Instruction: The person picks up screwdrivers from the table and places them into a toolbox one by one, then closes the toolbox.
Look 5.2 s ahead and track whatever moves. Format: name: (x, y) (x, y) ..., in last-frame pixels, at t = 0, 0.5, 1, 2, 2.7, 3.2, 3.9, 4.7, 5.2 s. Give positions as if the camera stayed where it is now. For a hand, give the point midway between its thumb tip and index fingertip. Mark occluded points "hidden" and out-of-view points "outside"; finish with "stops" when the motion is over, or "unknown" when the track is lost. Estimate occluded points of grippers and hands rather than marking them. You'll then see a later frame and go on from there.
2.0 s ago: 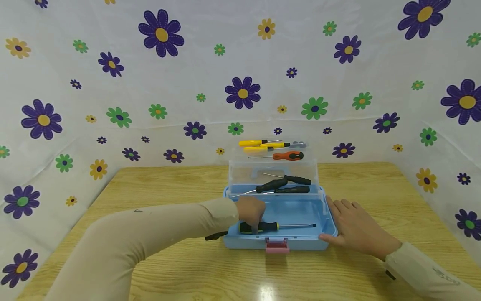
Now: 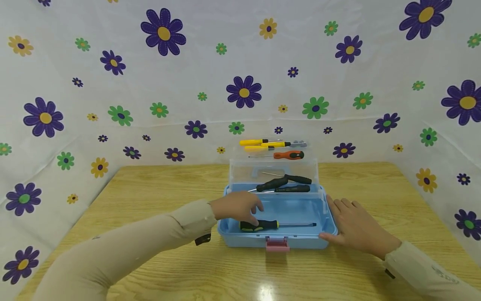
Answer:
left hand: (252, 215) (252, 205) (240, 183) (209, 163) (209, 160) (213, 164) (222, 171) stops
right hand: (309, 212) (309, 212) (309, 212) (312, 197) (314, 161) (312, 159) (305, 165) (302, 170) (302, 170)

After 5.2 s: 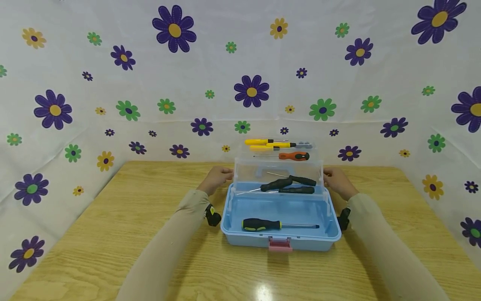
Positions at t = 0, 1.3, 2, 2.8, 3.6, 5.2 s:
left hand: (228, 172) (228, 168) (227, 165) (226, 161) (225, 158) (219, 157)
right hand: (306, 171) (308, 168) (310, 165) (312, 161) (313, 157) (317, 158)

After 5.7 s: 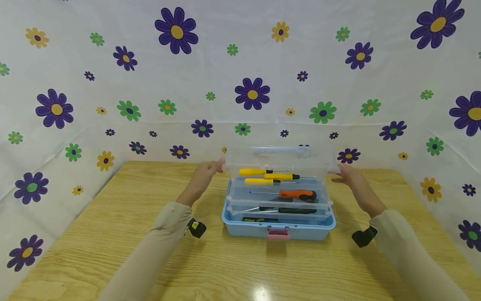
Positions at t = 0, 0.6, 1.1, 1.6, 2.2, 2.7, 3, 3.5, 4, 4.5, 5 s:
left hand: (218, 165) (220, 171) (221, 176) (221, 181) (222, 185) (222, 188) (221, 189) (221, 190) (220, 186) (227, 177) (239, 185)

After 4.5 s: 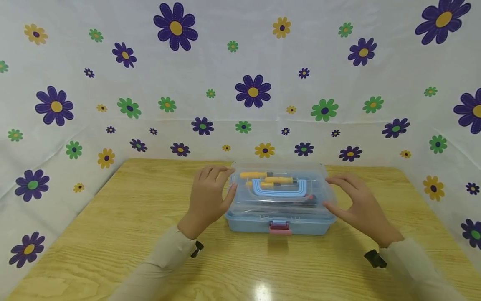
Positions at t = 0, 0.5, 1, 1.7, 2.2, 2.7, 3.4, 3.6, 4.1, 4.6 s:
left hand: (227, 175) (240, 183) stops
right hand: (309, 189) (276, 227) (271, 225) (272, 222) (272, 213) (270, 215) (269, 219) (267, 220) (269, 219) (271, 220)

